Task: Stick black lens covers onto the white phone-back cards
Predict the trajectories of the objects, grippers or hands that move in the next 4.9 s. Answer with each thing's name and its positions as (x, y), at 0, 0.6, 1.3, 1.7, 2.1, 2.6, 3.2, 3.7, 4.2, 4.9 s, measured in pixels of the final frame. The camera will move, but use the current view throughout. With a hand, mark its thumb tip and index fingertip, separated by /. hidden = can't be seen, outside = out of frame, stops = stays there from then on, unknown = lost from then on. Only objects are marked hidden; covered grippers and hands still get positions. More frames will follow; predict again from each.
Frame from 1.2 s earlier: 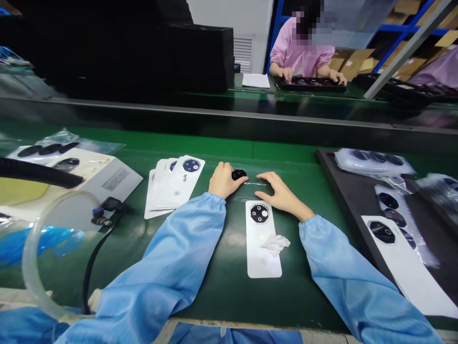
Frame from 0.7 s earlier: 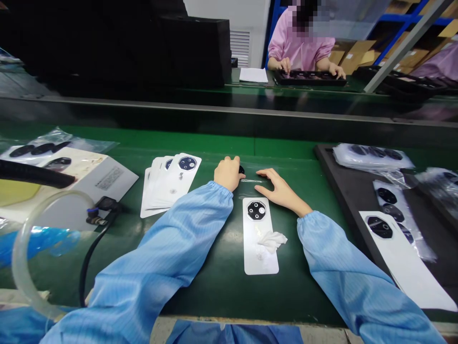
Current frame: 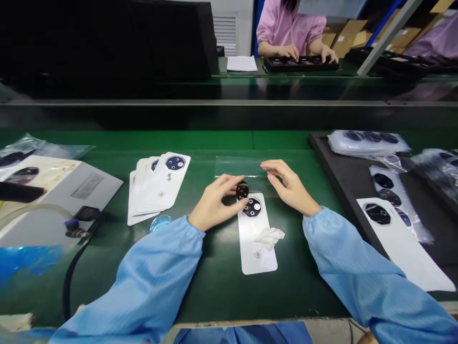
black octagonal lens cover: (242, 190) (251, 206) stops
left hand: (245, 199)/(245, 176) (252, 217)/(257, 192) (250, 217)/(253, 189) (248, 217)/(253, 186) stops
right hand: (269, 177)/(259, 170) (269, 220)/(257, 196) (270, 219)/(256, 196) (269, 220)/(255, 197) (270, 219)/(255, 197) (270, 220)/(255, 198) (270, 219)/(257, 199) (269, 220)/(257, 195) (270, 219)/(258, 194) (271, 218)/(255, 205)

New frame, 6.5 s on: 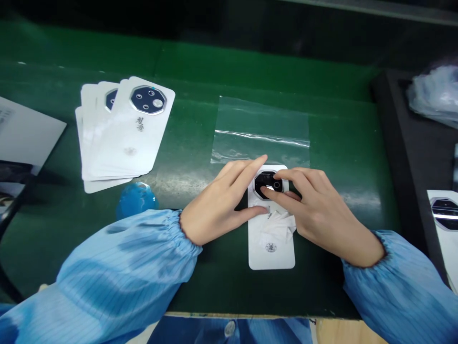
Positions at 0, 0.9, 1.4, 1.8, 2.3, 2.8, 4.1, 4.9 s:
black octagonal lens cover: (268, 184) (279, 190) (269, 199) (271, 202) (267, 206) (268, 209) (455, 215) (445, 215)
white phone-back card: (270, 218) (284, 226) (275, 241) (275, 242) (270, 246) (270, 251) outside outside
crumpled white wiping cloth: (280, 228) (323, 217) (317, 235) (319, 241) (315, 246) (318, 249) outside outside
left hand: (263, 207)/(271, 157) (275, 220)/(276, 147) (273, 203)/(266, 172) (264, 196)/(268, 175) (277, 208)/(261, 178) (254, 192)/(264, 178) (263, 189)/(262, 183) (261, 194)/(260, 183)
right hand: (291, 198)/(264, 190) (298, 230)/(295, 207) (280, 239)/(284, 240) (281, 243)/(288, 248) (273, 245)/(284, 249) (276, 252)/(285, 254) outside outside

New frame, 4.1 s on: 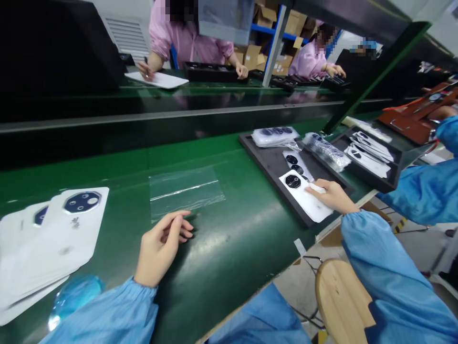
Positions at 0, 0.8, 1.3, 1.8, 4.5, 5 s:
crumpled white wiping cloth: (317, 188) (316, 176) hidden hidden hidden hidden
empty clear plastic film: (185, 190) (185, 190) (185, 190) (187, 189) (409, 230) hidden
clear sheet of black lens covers: (297, 167) (297, 167) (296, 169) (313, 173) (319, 174) (319, 174)
left hand: (184, 216)/(190, 214) (186, 219)/(190, 215) (188, 219)/(193, 215) (180, 197)/(163, 182) unknown
right hand: (304, 188)/(306, 190) (306, 176)/(309, 175) (303, 165)/(304, 165) (323, 154)/(325, 154) (414, 229)/(423, 228) unknown

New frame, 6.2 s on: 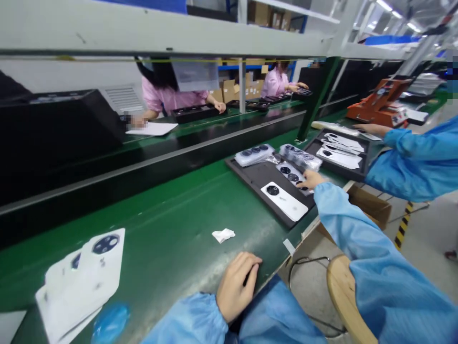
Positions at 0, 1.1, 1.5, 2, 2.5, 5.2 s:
crumpled white wiping cloth: (223, 235) (275, 244) stops
clear sheet of black lens covers: (293, 177) (296, 176) (297, 172) (294, 176) hidden (194, 225)
left hand: (257, 267)/(265, 266) (268, 235)/(274, 230) (260, 222)/(265, 220) (256, 204)/(259, 205) (222, 228)/(222, 225) (192, 217)/(195, 220)
right hand: (300, 181)/(303, 178) (307, 178)/(310, 172) (307, 173)/(310, 168) (298, 183)/(298, 178) unknown

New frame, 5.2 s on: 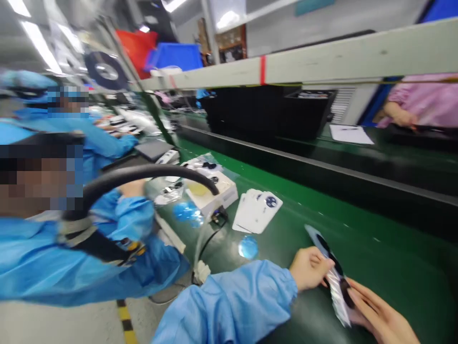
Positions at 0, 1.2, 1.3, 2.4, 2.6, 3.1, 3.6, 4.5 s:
clear sheet of black lens covers: (331, 272) (340, 281) (340, 270) (328, 279) (327, 285) (383, 324) (387, 326) (392, 329)
left hand: (333, 261)/(332, 266) (347, 271)/(345, 256) (331, 257)/(336, 252) (340, 280)/(323, 253) (333, 273)/(325, 254) (330, 301)/(342, 295) (336, 335)/(342, 317) (341, 334)/(340, 309)
right hand: (349, 295)/(343, 282) (341, 289)/(340, 264) (347, 278)/(342, 263) outside outside (379, 311)/(370, 303) (390, 313)/(382, 308) (387, 315)/(388, 304)

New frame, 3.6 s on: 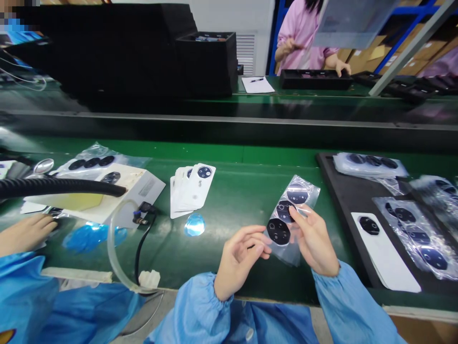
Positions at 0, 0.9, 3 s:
clear sheet of black lens covers: (291, 216) (292, 216) (266, 219)
left hand: (263, 244)/(266, 229) (266, 241)/(265, 225) (224, 207)/(229, 206)

